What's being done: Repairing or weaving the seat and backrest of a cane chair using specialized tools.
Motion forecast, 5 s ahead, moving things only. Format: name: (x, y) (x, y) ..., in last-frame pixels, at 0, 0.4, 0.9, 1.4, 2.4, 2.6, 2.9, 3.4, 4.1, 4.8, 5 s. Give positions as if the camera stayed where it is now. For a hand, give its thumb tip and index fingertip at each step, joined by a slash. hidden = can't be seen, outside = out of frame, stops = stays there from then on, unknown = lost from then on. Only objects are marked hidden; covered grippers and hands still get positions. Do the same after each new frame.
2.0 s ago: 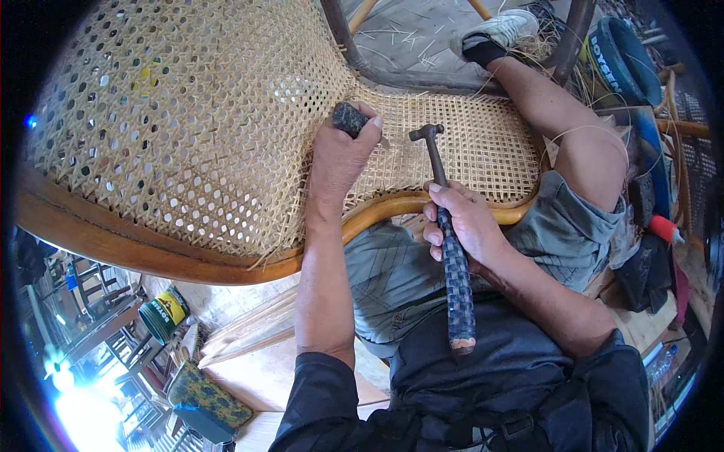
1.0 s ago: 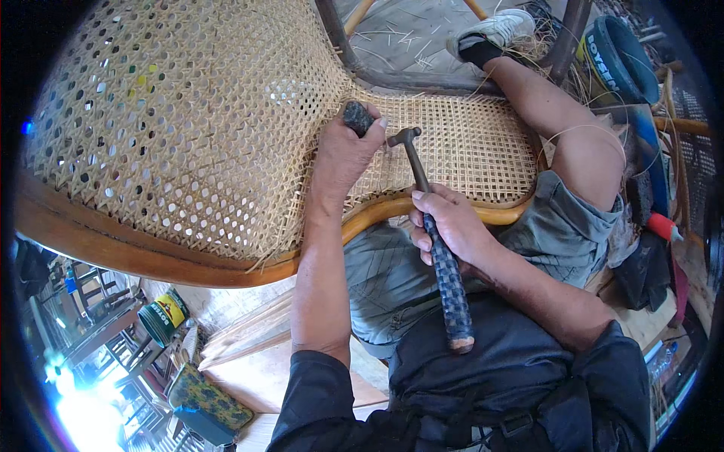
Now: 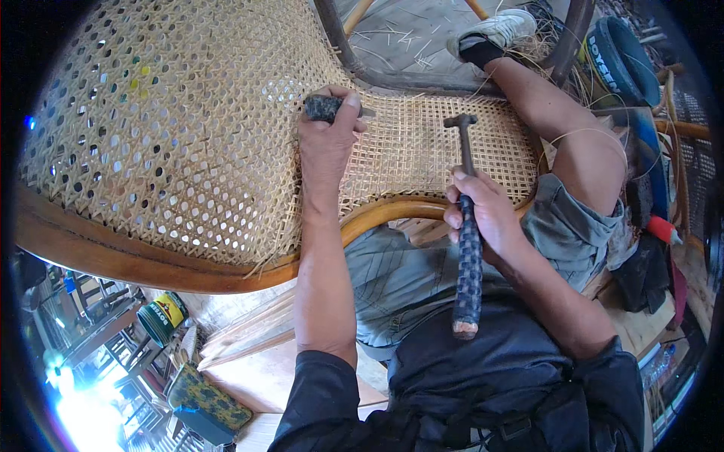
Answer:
small hammer with black wrapped handle: (469, 225) (480, 248) (483, 247) (494, 230) (497, 233) (499, 228) (497, 231) (488, 225) (498, 210) (507, 202) (512, 198)
awl with dark wrapped handle: (335, 110) (369, 130) (386, 133) (389, 114) (422, 104) (425, 109) (421, 103) (433, 102) (426, 94) (425, 82) (437, 87)
left hand: (358, 97)/(354, 97) (392, 126)/(385, 127) (409, 130)/(400, 131) (412, 109)/(405, 110) (443, 103)/(436, 105) (446, 111)/(439, 112) (449, 103)/(441, 103) (452, 102)/(443, 101) (448, 93)/(441, 94) (449, 79)/(443, 84) (456, 81)/(450, 86)
right hand: (459, 173)/(458, 184) (469, 193)/(454, 198) (474, 194)/(470, 207) (492, 178)/(489, 193) (495, 181)/(480, 186) (497, 176)/(481, 183) (494, 179)/(479, 184) (488, 175)/(473, 180) (485, 165)/(473, 170) (500, 160)/(487, 162) (509, 154)/(496, 158)

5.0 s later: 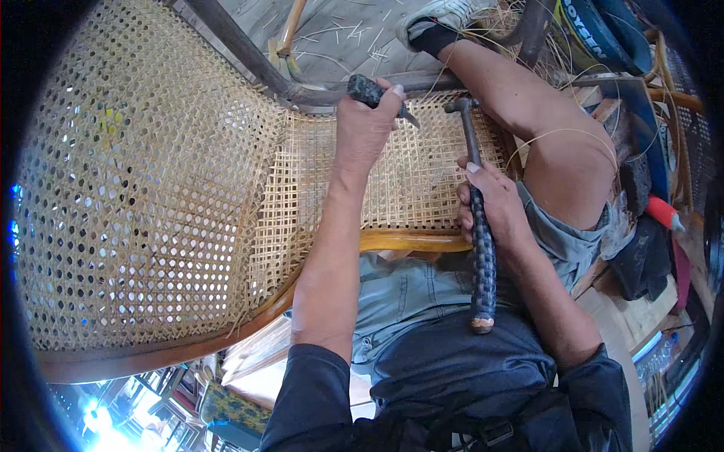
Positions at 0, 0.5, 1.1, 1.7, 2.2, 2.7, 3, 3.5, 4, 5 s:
small hammer with black wrapped handle: (478, 215) (477, 221) (488, 230) (492, 240) (502, 246) (497, 223) (475, 198) (466, 196) (464, 200) (481, 233)
awl with dark wrapped handle: (378, 99) (389, 107) (388, 113) (391, 127) (389, 133) (354, 118) (363, 93) (375, 92) (388, 90) (344, 130)
left hand: (398, 89)/(393, 95) (410, 100)/(403, 105) (409, 107)/(404, 114) (411, 121)/(406, 122) (408, 128)/(402, 130) (375, 106)/(373, 110) (385, 86)/(378, 89) (396, 87)/(390, 90) (403, 84)/(395, 86) (367, 120)/(364, 126)
right hand: (470, 167)/(459, 167) (470, 173)/(460, 174) (476, 181)/(462, 182) (477, 196)/(465, 196) (487, 208)/(473, 207) (476, 183)/(466, 182) (457, 153)/(450, 154) (451, 148)/(445, 155) (455, 153)/(446, 155) (466, 185)/(465, 193)

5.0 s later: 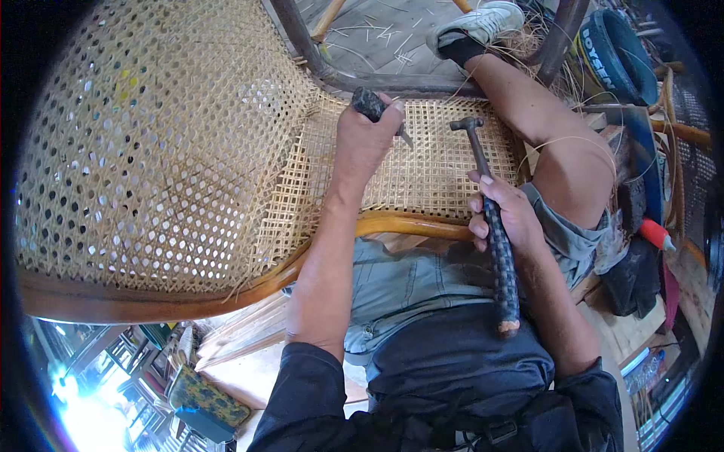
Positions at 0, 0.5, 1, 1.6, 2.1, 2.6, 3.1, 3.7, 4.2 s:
small hammer with black wrapped handle: (494, 224) (488, 247) (485, 246) (476, 239) (474, 239) (477, 206) (466, 197) stops
awl with dark wrapped handle: (378, 113) (391, 129) (386, 119) (400, 115) (389, 116) (393, 91) (403, 88) (397, 84) (383, 86)
left hand: (401, 107)/(396, 113) (412, 127)/(404, 130) (413, 117)/(407, 120) (421, 113)/(415, 112) (410, 108)/(404, 109) (413, 89)/(405, 90) (421, 87)/(414, 90) (413, 81)/(406, 85) (406, 84)/(399, 88)
right hand: (485, 177)/(482, 186) (479, 198)/(476, 214) (472, 202)/(469, 212) (463, 194)/(457, 199) (460, 200)/(455, 202) (466, 167)/(461, 165) (453, 159)/(452, 164) stops

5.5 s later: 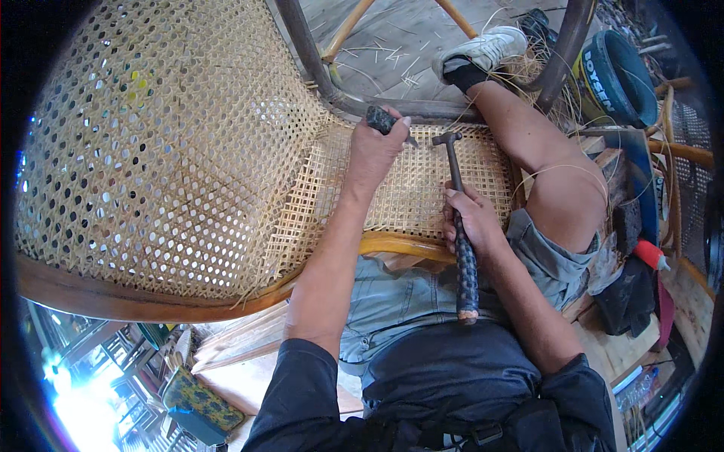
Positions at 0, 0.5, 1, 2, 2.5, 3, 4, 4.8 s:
small hammer with black wrapped handle: (462, 226) (456, 227) (456, 235) (475, 245) (486, 253) (494, 269) (555, 292) (482, 305)
awl with dark wrapped handle: (388, 124) (399, 126) (394, 133) (405, 141) (398, 142) (419, 163) (389, 218) (401, 213)
left hand: (408, 120)/(402, 124) (417, 125)/(411, 127) (415, 131)/(409, 132) (425, 140)/(418, 139) (420, 137)/(414, 138) (438, 163)/(431, 163) (406, 210)/(405, 206) (436, 209)/(429, 206)
right hand: (448, 191)/(445, 192) (449, 190)/(445, 187) (446, 198)/(444, 202) (466, 206)/(458, 202) (478, 213)/(471, 210) (484, 229)/(477, 230) (552, 281)/(545, 256) (485, 279)/(475, 269)

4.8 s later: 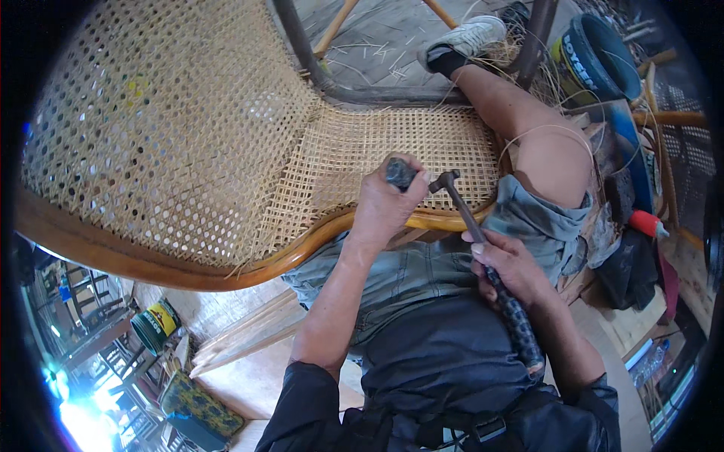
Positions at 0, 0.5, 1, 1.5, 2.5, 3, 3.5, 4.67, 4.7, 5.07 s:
small hammer with black wrapped handle: (490, 269) (534, 257) (511, 282) (487, 279) (490, 283) (483, 272) (491, 261) (486, 254) (484, 256) (483, 271)
awl with dark wrapped handle: (405, 177) (416, 167) (437, 141) (465, 145) (466, 142) (462, 131) (474, 135) (476, 140) (474, 138) (464, 138)
left hand: (439, 173)/(432, 171) (436, 163)/(431, 159) (457, 140)/(448, 138) (475, 157)/(465, 148) (476, 155)/(469, 143) (474, 145)/(466, 137) (475, 145)/(468, 136) (473, 151)/(464, 140) (472, 149)/(464, 138) (467, 152)/(460, 144)
right hand: (491, 240)/(481, 234) (524, 248)/(515, 239) (502, 288)/(499, 260) (473, 276)/(473, 251) (472, 277)/(468, 248) (471, 269)/(468, 242) (474, 257)/(470, 242) (471, 263)/(466, 239) (473, 264)/(467, 239) (470, 277)/(464, 244)

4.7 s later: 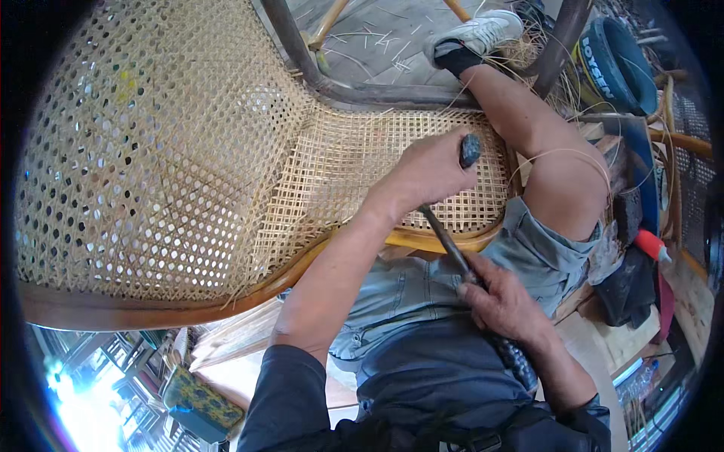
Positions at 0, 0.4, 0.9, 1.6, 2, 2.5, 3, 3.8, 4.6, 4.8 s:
small hammer with black wrapped handle: (474, 285) (472, 302) (502, 305) hidden hidden hidden hidden hidden hidden hidden
awl with dark wrapped handle: (468, 155) (458, 157) (416, 144) (345, 316) (331, 323) (337, 293) (308, 279) (298, 212) (280, 204) (265, 223)
left hand: (465, 168)/(457, 154) (460, 174)/(452, 163) (433, 155)/(423, 148) (351, 308)/(367, 300) (328, 312)/(346, 299) (334, 293)/(358, 284) (302, 283)/(322, 266) (297, 217)/(292, 215) (310, 210)/(306, 208) (302, 217)/(300, 211)
right hand: (462, 295)/(457, 264) (458, 309)/(453, 271) (496, 323)/(497, 283) (605, 222)/(610, 211) (332, 200)/(326, 187) (316, 215)/(309, 206) (318, 208)/(310, 198) (340, 184)/(342, 182) (335, 197)/(342, 194) (334, 199)/(341, 195)

